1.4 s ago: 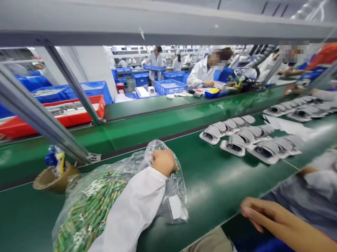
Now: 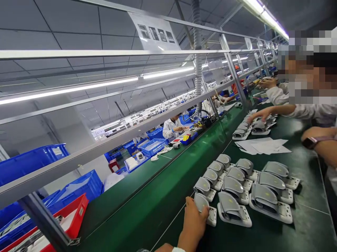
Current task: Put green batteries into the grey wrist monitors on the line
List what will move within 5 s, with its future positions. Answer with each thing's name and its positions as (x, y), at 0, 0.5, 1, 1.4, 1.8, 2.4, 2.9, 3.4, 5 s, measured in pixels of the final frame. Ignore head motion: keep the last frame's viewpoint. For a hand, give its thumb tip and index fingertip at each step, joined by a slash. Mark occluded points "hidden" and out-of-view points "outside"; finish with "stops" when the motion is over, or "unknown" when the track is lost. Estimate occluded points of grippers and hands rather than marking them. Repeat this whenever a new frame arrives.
grey wrist monitor: (181, 217) (165, 223) (160, 230) (164, 244) (163, 244) (164, 246) (163, 245) (163, 244) (167, 245)
handful of green batteries: hidden hidden (169, 226) (171, 241) (172, 241) (172, 243) (171, 245) hidden (170, 239)

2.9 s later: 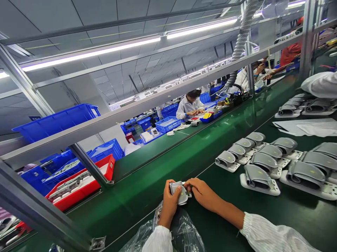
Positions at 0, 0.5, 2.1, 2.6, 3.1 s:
grey wrist monitor: (179, 192) (179, 191) (182, 192) (259, 198) hidden
left hand: (180, 185)/(176, 185) (180, 185)/(176, 184) (177, 182)/(174, 178) (176, 175)/(177, 175) (175, 176)/(179, 177)
right hand: (192, 187)/(184, 189) (186, 185)/(183, 183) (186, 194)/(182, 181) (303, 216)/(287, 207) unknown

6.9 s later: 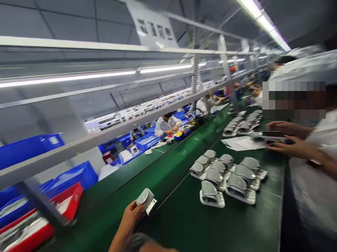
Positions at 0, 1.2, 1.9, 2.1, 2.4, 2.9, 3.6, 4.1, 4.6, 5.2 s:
grey wrist monitor: (146, 201) (138, 239) (139, 242) (139, 243) (140, 243) (141, 244) (139, 241) (139, 243) stops
handful of green batteries: hidden (158, 233) (158, 239) (158, 240) (163, 241) (162, 241) (160, 241) (158, 245) hidden hidden
left hand: (146, 201)/(146, 200) (141, 238)/(138, 235) (142, 239)/(140, 236) (144, 242)/(140, 235) (145, 245)/(141, 234) (146, 247)/(142, 232) (142, 244)/(138, 230) (144, 244)/(139, 231) (145, 244)/(141, 231) (146, 244)/(141, 233)
right hand: (154, 246)/(151, 241) (149, 232)/(156, 234) (151, 239)/(153, 235) (152, 243)/(156, 241) (155, 245)/(157, 241) (159, 246)/(163, 249) (157, 245)/(158, 244) (160, 247)/(157, 243) (161, 251)/(154, 248) (161, 248)/(157, 242)

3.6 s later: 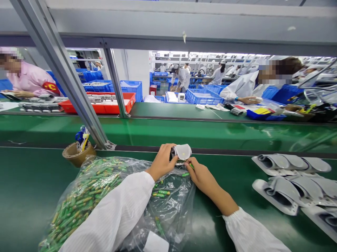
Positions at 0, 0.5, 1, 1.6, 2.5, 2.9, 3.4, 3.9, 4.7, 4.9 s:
handful of green batteries: (189, 165) (183, 164) hidden hidden hidden (189, 164) (180, 162) stops
right hand: (186, 164)/(184, 164) (185, 167)/(181, 163) (185, 169)/(179, 163) (186, 168)/(182, 162) (184, 165)/(181, 167) (189, 163)/(186, 162) (186, 166)/(185, 162) (178, 168)/(175, 165) (177, 177)/(171, 177) (179, 172)/(174, 172)

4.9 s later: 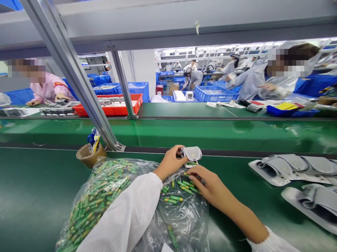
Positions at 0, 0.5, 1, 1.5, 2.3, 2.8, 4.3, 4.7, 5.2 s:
grey wrist monitor: (271, 169) (271, 169) (271, 169) (271, 169) (271, 169) (271, 169) (206, 150) (172, 166) (176, 168)
green battery: (187, 174) (198, 163) (198, 163) (193, 166) hidden hidden hidden hidden hidden
handful of green batteries: hidden hidden hidden hidden hidden hidden hidden (203, 162) (190, 178)
left hand: (190, 158)/(187, 149) (190, 158)/(186, 149) (192, 159)/(188, 150) (193, 161)/(189, 152) (193, 162)/(190, 152) (191, 158)/(184, 151) (215, 152)/(200, 140) (175, 168)/(167, 157) (180, 174)/(171, 163)
right hand: (192, 175)/(187, 175) (199, 165)/(198, 161) (201, 166)/(198, 162) (195, 168)/(195, 165) (192, 165)/(200, 155) (201, 159)/(205, 164) (199, 154)/(197, 155) (198, 164)/(195, 156) (190, 170)/(190, 178)

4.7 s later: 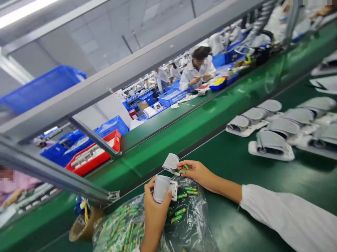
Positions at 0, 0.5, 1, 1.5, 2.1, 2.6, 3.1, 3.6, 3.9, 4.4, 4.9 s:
grey wrist monitor: (164, 189) (164, 191) (164, 194) (167, 192) (168, 192) (160, 191) (161, 193) (163, 193) (164, 193) (166, 194) (169, 197)
handful of green batteries: (184, 169) (182, 191) (188, 190) hidden hidden (171, 198) hidden hidden hidden hidden hidden
left hand: (166, 190)/(157, 183) (174, 192)/(164, 185) (176, 194)/(164, 185) (178, 198)/(168, 185) (177, 195)/(168, 185) (169, 189)/(160, 184) (172, 193)/(162, 184) (174, 193)/(163, 184) (175, 195)/(165, 185) (175, 198)/(162, 186) (181, 202)/(166, 186)
right hand: (180, 173)/(177, 167) (177, 184)/(183, 190) (176, 191)/(180, 191) (179, 197)/(186, 202) (183, 204)/(180, 206) (180, 195)/(174, 190) (178, 197)/(175, 197) (178, 199)/(173, 198) (177, 203)/(177, 199) (178, 202)/(183, 191) (176, 201)/(171, 190)

